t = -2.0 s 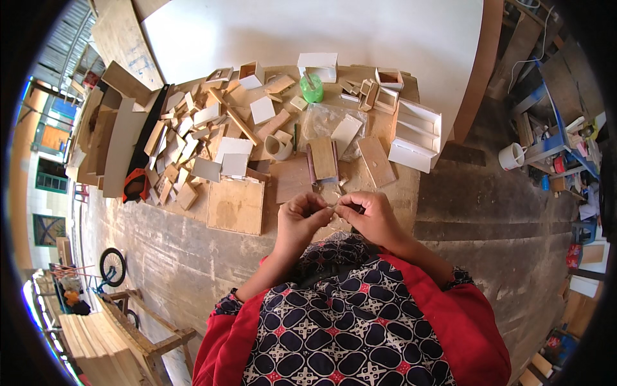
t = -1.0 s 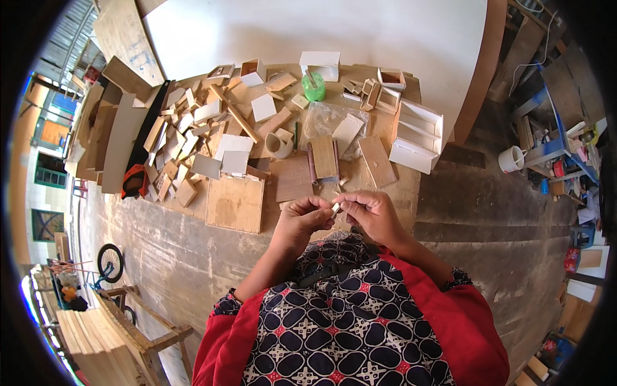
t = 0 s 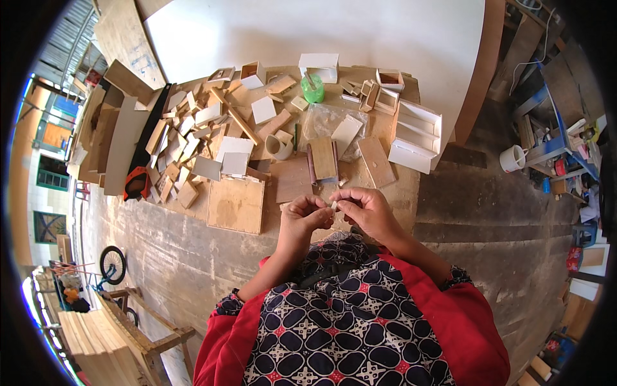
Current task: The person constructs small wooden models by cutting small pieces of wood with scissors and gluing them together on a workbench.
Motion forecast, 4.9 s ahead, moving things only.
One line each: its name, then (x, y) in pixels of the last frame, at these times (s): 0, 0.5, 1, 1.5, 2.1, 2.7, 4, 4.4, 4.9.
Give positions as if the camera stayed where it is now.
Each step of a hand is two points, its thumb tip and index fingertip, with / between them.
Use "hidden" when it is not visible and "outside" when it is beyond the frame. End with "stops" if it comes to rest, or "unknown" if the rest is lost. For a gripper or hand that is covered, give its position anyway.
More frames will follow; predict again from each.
left hand: (327, 210)/(324, 207) (328, 211)/(335, 213) (328, 211)/(331, 212) (326, 210)/(330, 198) (331, 216)/(332, 210) (331, 214)/(330, 208) (334, 218)/(334, 213) stops
right hand: (339, 202)/(333, 201) (337, 207)/(335, 203) (356, 228)/(359, 206) (355, 219)/(352, 200) (344, 210)/(343, 204) stops

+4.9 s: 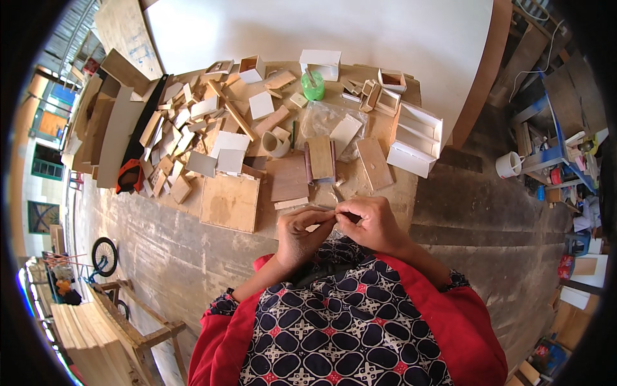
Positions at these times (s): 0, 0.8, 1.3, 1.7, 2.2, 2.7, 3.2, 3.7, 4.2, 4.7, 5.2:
small white-faced wood strip: (335, 214) (337, 214) (339, 216) (341, 216) (338, 212) (339, 210) (328, 207) (333, 207) (331, 207) stops
left hand: (332, 221)/(332, 216) (332, 221)/(331, 217) (334, 226)/(334, 220) (336, 223)/(336, 218) (334, 218)/(334, 215) (333, 217)/(335, 208) (318, 205)/(321, 199) (320, 206)/(323, 205) stops
right hand: (342, 215)/(340, 211) (344, 215)/(343, 212) (347, 220)/(344, 215) (346, 214)/(343, 212) (343, 212)/(340, 210) (344, 208)/(341, 212) (338, 214)/(336, 203) (343, 204)/(341, 206) (343, 200)/(338, 204) (337, 203)/(333, 211) (334, 201)/(337, 207)

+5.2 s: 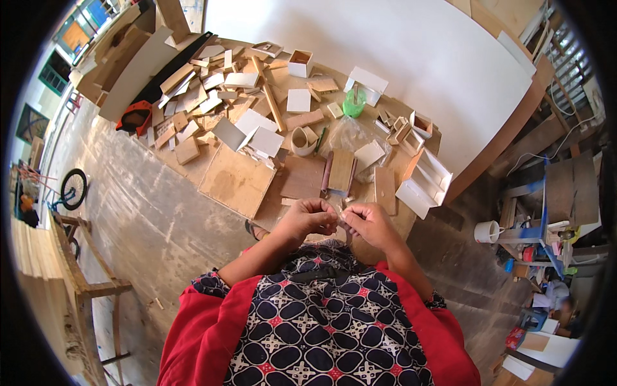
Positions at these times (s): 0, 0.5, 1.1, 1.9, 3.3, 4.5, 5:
small white-faced wood strip: (339, 214) (342, 210) (342, 214) (341, 215) (322, 202) (332, 206) (338, 210)
left hand: (333, 215)/(333, 216) (337, 215)/(337, 215) (339, 219)/(339, 218) (337, 215)/(337, 213) (318, 201)/(318, 200) (330, 211)/(333, 207) (334, 217)/(337, 210)
right hand: (343, 215)/(342, 221) (346, 213)/(344, 214) (349, 215)/(349, 213) (347, 210)/(342, 214) (355, 254)/(360, 236) (338, 254)/(347, 230) (334, 257)/(347, 231)

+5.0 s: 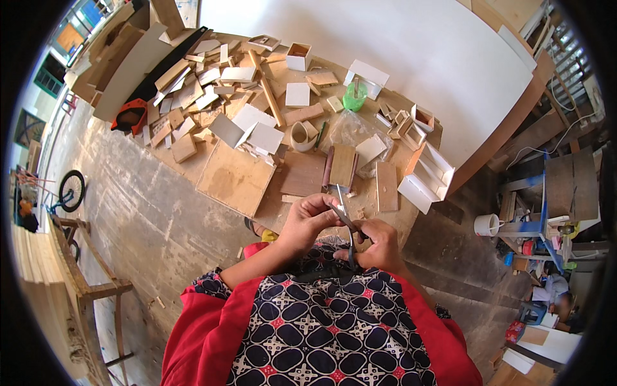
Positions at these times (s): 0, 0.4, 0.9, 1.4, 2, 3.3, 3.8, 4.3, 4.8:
right hand: (337, 255)/(350, 228) (337, 255)/(350, 227) (340, 254)/(356, 227) (341, 252)/(350, 224) (341, 253)/(357, 225) (344, 247)/(358, 235) (363, 248)/(370, 214) (361, 218)/(362, 206) (352, 209)/(348, 206)

